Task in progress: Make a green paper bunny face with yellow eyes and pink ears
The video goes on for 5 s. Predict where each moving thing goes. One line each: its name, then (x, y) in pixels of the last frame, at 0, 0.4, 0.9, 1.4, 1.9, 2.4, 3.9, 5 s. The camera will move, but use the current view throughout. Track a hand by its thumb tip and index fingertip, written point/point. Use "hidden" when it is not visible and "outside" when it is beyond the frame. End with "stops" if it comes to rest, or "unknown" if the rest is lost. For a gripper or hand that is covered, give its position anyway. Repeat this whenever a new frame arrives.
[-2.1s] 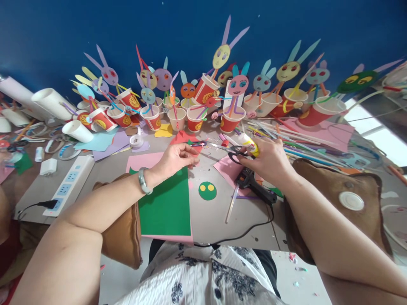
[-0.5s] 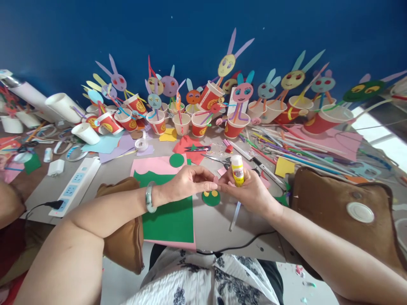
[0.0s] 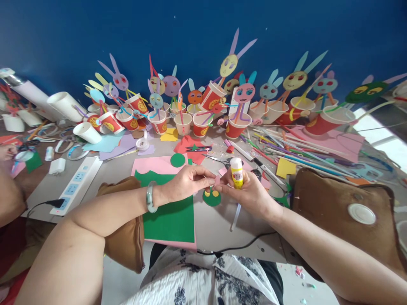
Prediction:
yellow glue stick: (237, 173) (235, 174) (233, 179) (231, 178) (231, 177) (236, 172) (229, 177) (230, 174)
green paper sheet: (169, 213) (169, 213) (169, 213) (169, 213) (169, 213) (169, 208) (165, 201) (166, 201)
large pink paper sheet: (153, 165) (153, 165) (153, 165) (153, 165) (153, 165) (153, 165) (197, 234) (193, 233)
left hand: (222, 182)/(218, 184) (223, 185)/(218, 186) (219, 186)/(216, 189) (220, 189)/(209, 191) (221, 184)/(206, 187) (199, 163)/(195, 167) (166, 165)/(168, 169) (178, 158)/(177, 160)
right hand: (211, 186)/(235, 187) (211, 187)/(235, 188) (210, 190)/(227, 191) (210, 191)/(222, 193) (211, 189)/(225, 191) (214, 182)/(225, 186) stops

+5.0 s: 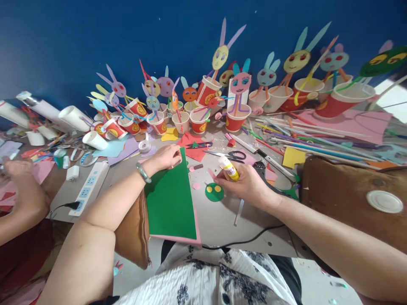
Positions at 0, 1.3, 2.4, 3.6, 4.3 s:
yellow glue stick: (229, 169) (236, 163) (238, 162) (237, 160) (232, 164)
green paper sheet: (170, 199) (171, 209) stops
large pink paper sheet: (197, 229) (154, 163) stops
left hand: (178, 157)/(178, 159) (211, 177)/(204, 174) (216, 177)/(204, 175) (211, 169)/(206, 170) (213, 172)/(206, 167)
right hand: (214, 178)/(226, 181) (213, 174)/(235, 177) (213, 176)/(235, 177) (214, 174)/(232, 177) (209, 178)/(229, 182)

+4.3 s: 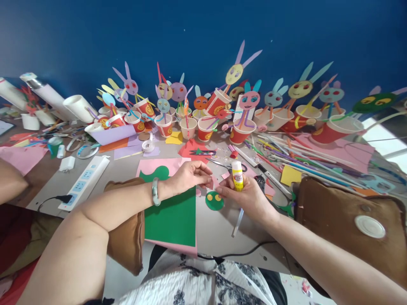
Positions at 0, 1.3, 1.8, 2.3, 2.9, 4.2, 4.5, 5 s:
yellow glue stick: (238, 175) (235, 176) (235, 177) (236, 176) (233, 178) (243, 170) (243, 171) (218, 199)
left hand: (217, 181)/(210, 174) (217, 184)/(215, 177) (218, 185)/(215, 178) (217, 187)/(215, 180) (220, 185)/(213, 184) (217, 180)/(214, 183) (212, 179)/(211, 184) (209, 178)/(210, 183)
right hand: (214, 187)/(232, 192) (213, 185)/(230, 192) (212, 187)/(228, 192) (213, 187)/(221, 193) (211, 191)/(224, 195) (222, 177)/(238, 185) (226, 178)/(234, 184) (226, 197)/(213, 192)

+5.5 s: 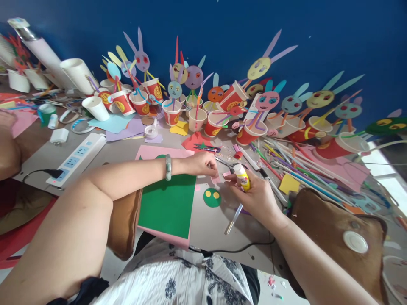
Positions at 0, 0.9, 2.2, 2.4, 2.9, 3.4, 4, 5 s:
black-handled scissors: (230, 165) (230, 165) (230, 165) (234, 169) (240, 166) (286, 161) (267, 173) (272, 169)
yellow glue stick: (242, 178) (235, 175) (223, 186) stops
small pink paper piece: (216, 179) (213, 181) (217, 172) (224, 176) (232, 163) (233, 166) (236, 178) (236, 183)
left hand: (219, 177)/(216, 180) (213, 178)/(213, 181) (220, 167)/(219, 170) (230, 172)/(225, 173) (235, 171)/(230, 168) (239, 165)/(229, 163) (245, 174)/(240, 175) (245, 184)/(237, 182)
right hand: (228, 181)/(227, 179) (227, 177)/(235, 186) (243, 169)/(246, 171) (241, 171)/(244, 172) (248, 170)/(250, 169) (254, 175)/(256, 179) (230, 184)/(242, 191) (240, 182)/(242, 187)

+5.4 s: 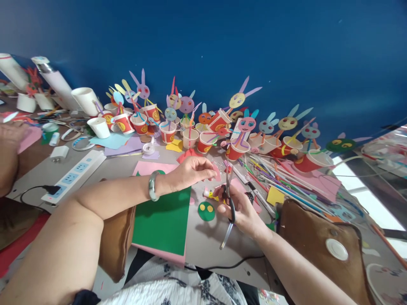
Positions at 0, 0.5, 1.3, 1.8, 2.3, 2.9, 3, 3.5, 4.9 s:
black-handled scissors: (228, 191) (220, 191) (217, 191) (217, 191) (217, 190) (235, 187) (235, 177) (239, 176) (235, 180)
small pink paper piece: (217, 175) (213, 170) (212, 170) (212, 170) (211, 170) (211, 170) (210, 169) (209, 175) (201, 189)
left hand: (220, 175)/(216, 174) (214, 171)/(210, 173) (212, 172)/(209, 175) (211, 171)/(208, 173) (212, 172)/(207, 174) (213, 168)/(210, 174) (212, 167)/(210, 173) (211, 179)/(209, 179) (199, 182)/(197, 186)
right hand: (213, 207)/(220, 199) (210, 207)/(219, 206) (212, 208)/(217, 208) (212, 204)/(216, 208) (209, 201)/(217, 207) (223, 190)/(237, 197) (231, 187)/(243, 191) (244, 182)/(249, 177) (217, 200)/(218, 198)

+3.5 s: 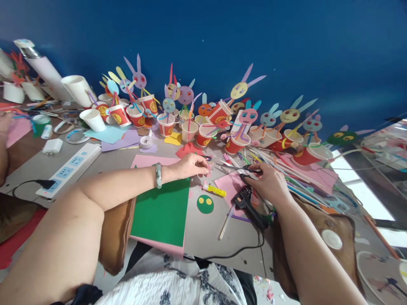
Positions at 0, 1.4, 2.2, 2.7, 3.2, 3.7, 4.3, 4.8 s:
yellow glue stick: (215, 191) (211, 190) (206, 191) (209, 193) (209, 193) (207, 195) (206, 195) (206, 199)
small pink paper piece: (209, 169) (200, 182) (201, 185) hidden hidden hidden hidden hidden
left hand: (211, 172)/(209, 172) (198, 176)/(196, 180) (186, 192)/(184, 192) (193, 178)/(190, 181) (201, 179)/(198, 182) (199, 177)/(198, 178) (200, 180)/(198, 184) (209, 173)/(217, 173)
right hand: (244, 175)/(249, 170) (216, 194)/(217, 192) (215, 201)/(206, 190) (217, 203)/(207, 192) (216, 203)/(209, 192) (214, 205)/(206, 191) stops

